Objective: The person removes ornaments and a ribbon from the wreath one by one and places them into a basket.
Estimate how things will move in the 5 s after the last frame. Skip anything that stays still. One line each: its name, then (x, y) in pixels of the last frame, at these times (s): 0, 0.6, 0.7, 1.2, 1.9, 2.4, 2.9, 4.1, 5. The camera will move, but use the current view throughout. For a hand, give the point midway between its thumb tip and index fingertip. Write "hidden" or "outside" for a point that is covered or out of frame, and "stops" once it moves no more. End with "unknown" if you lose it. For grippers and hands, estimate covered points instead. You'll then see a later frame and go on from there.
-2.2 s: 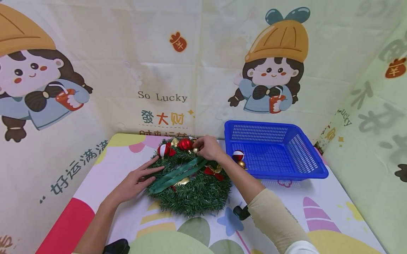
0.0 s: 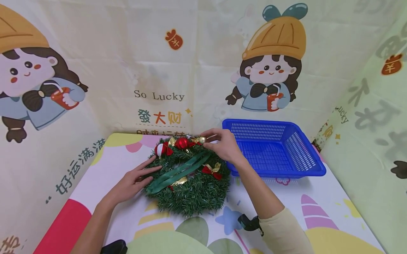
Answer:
small pale gold ball ornament: (202, 140) (213, 141) (215, 142) (227, 143) (237, 146) (237, 152) (235, 156) hidden hidden
right hand: (201, 141) (213, 143) (215, 143) (227, 144) (237, 148) (237, 154) (235, 158) (235, 157) (229, 148)

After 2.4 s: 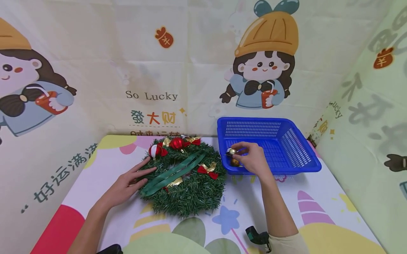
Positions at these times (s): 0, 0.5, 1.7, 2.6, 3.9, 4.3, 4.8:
right hand: (233, 153) (231, 157) (230, 156) (224, 147) (184, 139) (178, 138) (178, 140)

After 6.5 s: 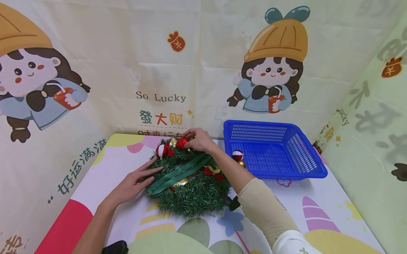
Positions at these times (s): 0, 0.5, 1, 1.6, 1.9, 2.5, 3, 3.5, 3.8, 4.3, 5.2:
shiny red ball ornament: (182, 143) (183, 143) (188, 140) (195, 136) (200, 134) (216, 135) (226, 142) (237, 147) (239, 151) (239, 156) (239, 161)
right hand: (182, 142) (183, 141) (188, 139) (195, 134) (201, 132) (218, 133) (229, 141) (240, 146) (242, 151) (241, 156) (239, 161)

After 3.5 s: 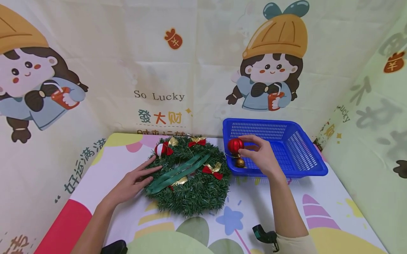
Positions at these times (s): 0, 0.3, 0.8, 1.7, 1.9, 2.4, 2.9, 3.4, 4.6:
shiny red ball ornament: (235, 146) (238, 150) (238, 154) (238, 159) (238, 160) (239, 162) (240, 163) stops
right hand: (239, 144) (241, 149) (240, 155) (239, 160) (238, 160) (239, 160) (240, 157) (240, 149) (208, 145)

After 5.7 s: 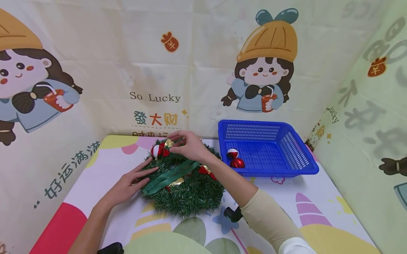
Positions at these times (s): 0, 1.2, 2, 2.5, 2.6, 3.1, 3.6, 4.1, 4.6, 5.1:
right hand: (166, 144) (155, 151) (155, 152) (155, 151) (155, 151) (157, 148) (163, 144) (156, 149) (154, 151) (157, 146)

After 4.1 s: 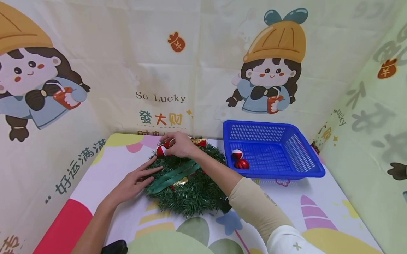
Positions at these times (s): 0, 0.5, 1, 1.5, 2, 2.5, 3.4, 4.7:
red and white ball ornament: (162, 151) (162, 151) (165, 147) (172, 144) (184, 142) (193, 143) (218, 144) (241, 147)
right hand: (161, 149) (159, 151) (162, 146) (171, 143) (184, 142) (193, 141) (219, 143) (245, 146)

